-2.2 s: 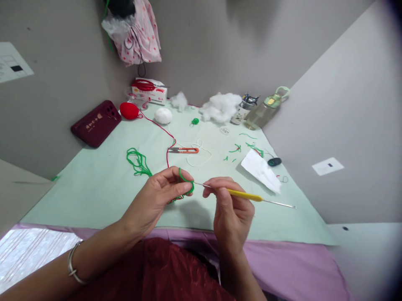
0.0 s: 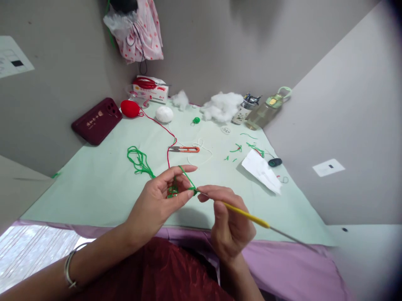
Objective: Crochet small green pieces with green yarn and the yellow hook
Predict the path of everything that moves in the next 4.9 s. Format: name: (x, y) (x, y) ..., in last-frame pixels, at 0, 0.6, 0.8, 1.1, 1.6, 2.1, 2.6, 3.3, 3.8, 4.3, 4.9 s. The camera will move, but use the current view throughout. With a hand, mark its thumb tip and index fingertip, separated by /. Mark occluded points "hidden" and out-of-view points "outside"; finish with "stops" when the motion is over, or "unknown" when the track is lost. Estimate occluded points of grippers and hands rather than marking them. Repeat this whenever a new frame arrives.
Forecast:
yellow-handled crochet hook: (247, 215) (238, 204) (210, 228) (234, 191) (245, 191) (246, 209) (242, 204) (246, 208) (247, 209) (247, 206) (244, 193)
right hand: (215, 202)/(206, 197) (212, 191)/(202, 189) (203, 197)/(195, 189) (215, 185)/(206, 184) (226, 188)/(214, 187) (216, 193)/(206, 188) (216, 191)/(207, 185) (219, 196)/(209, 191) (215, 194)/(205, 189) (216, 193)/(208, 188) (226, 190)/(214, 189)

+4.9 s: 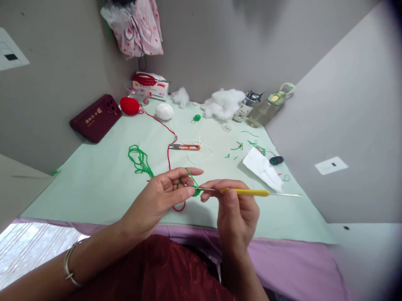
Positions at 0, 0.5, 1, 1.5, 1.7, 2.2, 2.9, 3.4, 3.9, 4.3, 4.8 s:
yellow-handled crochet hook: (246, 191) (237, 223) (221, 227) (240, 189) (244, 189) (210, 226) (243, 201) (241, 195) (190, 168) (196, 174) (201, 182)
small green crochet piece with yarn: (197, 191) (195, 187) (195, 193) (198, 190) (197, 190) (193, 187) (200, 190) (198, 189) (160, 174) (164, 175) (170, 182)
white tissue paper: (263, 169) (263, 169) (263, 169) (263, 169) (263, 169) (263, 169) (263, 169) (263, 169) (271, 172) (264, 171) (264, 171)
left hand: (198, 187)/(202, 172) (198, 183)/(200, 169) (200, 183)/(203, 172) (200, 189)/(201, 171) (197, 186)/(200, 171) (200, 185)/(200, 169) (202, 188)/(205, 174) (199, 185)/(201, 177) (166, 164)/(161, 167) (171, 166)/(166, 167) (178, 170)/(173, 174)
right hand: (228, 189)/(215, 187) (212, 198)/(203, 190) (206, 197)/(199, 188) (221, 185)/(211, 184) (228, 186)/(215, 186) (201, 197)/(193, 188) (218, 189)/(208, 186) (218, 185)/(209, 185) (233, 169)/(234, 159) (292, 165)/(251, 156) (241, 185)/(228, 182)

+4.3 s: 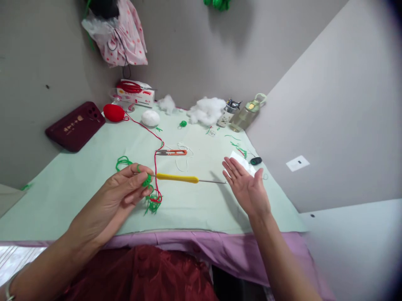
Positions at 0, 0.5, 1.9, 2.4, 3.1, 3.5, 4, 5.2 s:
yellow-handled crochet hook: (178, 178) (183, 185) (210, 195) (217, 189) (221, 211) (206, 212) (210, 193) (213, 194)
small green crochet piece with yarn: (147, 181) (153, 186) (177, 193) (176, 197) (171, 192) (174, 195) (177, 196) (178, 195)
left hand: (153, 172)/(149, 173) (160, 175)/(157, 179) (178, 193)/(180, 175) (176, 193)/(180, 181) (175, 189)/(180, 176) (176, 189)/(176, 174) (180, 193)/(181, 178) (181, 197)/(180, 173)
right hand: (263, 165)/(231, 159) (220, 185)/(210, 183) (189, 191)/(183, 187) (203, 188)/(191, 194) (194, 199)/(183, 196) (180, 197)/(170, 191) (188, 188)/(181, 189) (192, 190)/(183, 191)

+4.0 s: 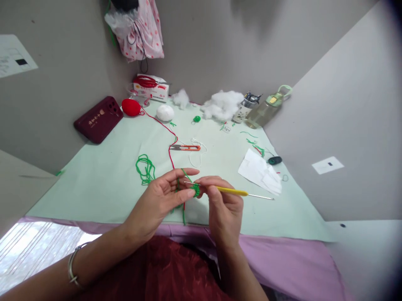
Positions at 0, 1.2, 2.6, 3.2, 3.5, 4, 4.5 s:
yellow-handled crochet hook: (231, 191) (235, 192) (230, 235) (244, 217) (239, 189) (246, 200) (222, 230)
left hand: (199, 188)/(199, 173) (200, 192)/(198, 168) (199, 190)/(196, 169) (197, 186)/(196, 168) (198, 185)/(196, 163) (196, 189)/(191, 157) (200, 185)/(200, 169)
right hand: (207, 184)/(200, 184) (211, 186)/(202, 186) (202, 205)/(196, 197) (215, 201)/(208, 197) (225, 187)/(215, 190) (222, 193)/(213, 196) (203, 199)/(197, 192)

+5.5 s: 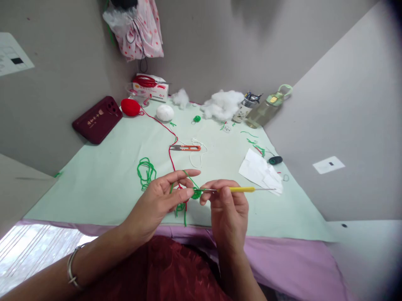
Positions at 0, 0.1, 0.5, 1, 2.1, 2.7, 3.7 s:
yellow-handled crochet hook: (239, 190) (242, 191) (240, 226) (239, 201) (212, 227) (240, 188) (205, 172)
small green crochet piece with yarn: (196, 194) (197, 194) (196, 192) (198, 194) (195, 187) (197, 189) (202, 142)
white yarn strand: (199, 154) (199, 154) (199, 154) (199, 154) (199, 154) (199, 154) (205, 143)
left hand: (199, 186)/(200, 174) (199, 187)/(200, 174) (199, 190)/(197, 170) (202, 188)/(203, 174) (202, 186)/(202, 171) (203, 187)/(206, 177) (211, 146)/(207, 148)
right hand: (225, 185)/(215, 189) (224, 187)/(214, 190) (206, 205)/(200, 197) (218, 191)/(209, 191) (202, 197)/(197, 190) (224, 185)/(216, 187) (211, 153)/(215, 163)

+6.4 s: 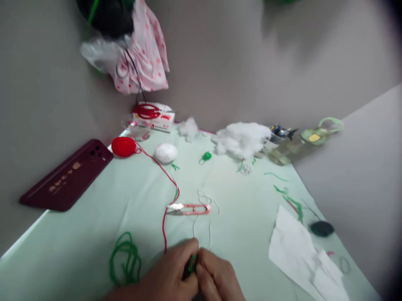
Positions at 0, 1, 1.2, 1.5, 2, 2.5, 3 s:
yellow-handled crochet hook: hidden (164, 300) outside outside (156, 300) outside outside
small green crochet piece with yarn: (191, 263) (199, 260) (199, 264) (192, 256) (192, 254) (197, 256) (196, 249)
white yarn strand: (196, 224) (203, 230) (202, 233) (196, 230) stops
left hand: (201, 280)/(190, 271) (202, 256)/(194, 258) (202, 260)/(194, 261) (195, 253)/(186, 253) (197, 247)/(190, 235) (198, 248)/(201, 258) (200, 248)/(196, 251)
right hand: (193, 271)/(198, 294) (207, 258)/(205, 265) (205, 260)/(200, 269) (204, 249)/(203, 260) (202, 248)/(204, 256) (202, 250)/(204, 260) (199, 260)/(192, 261)

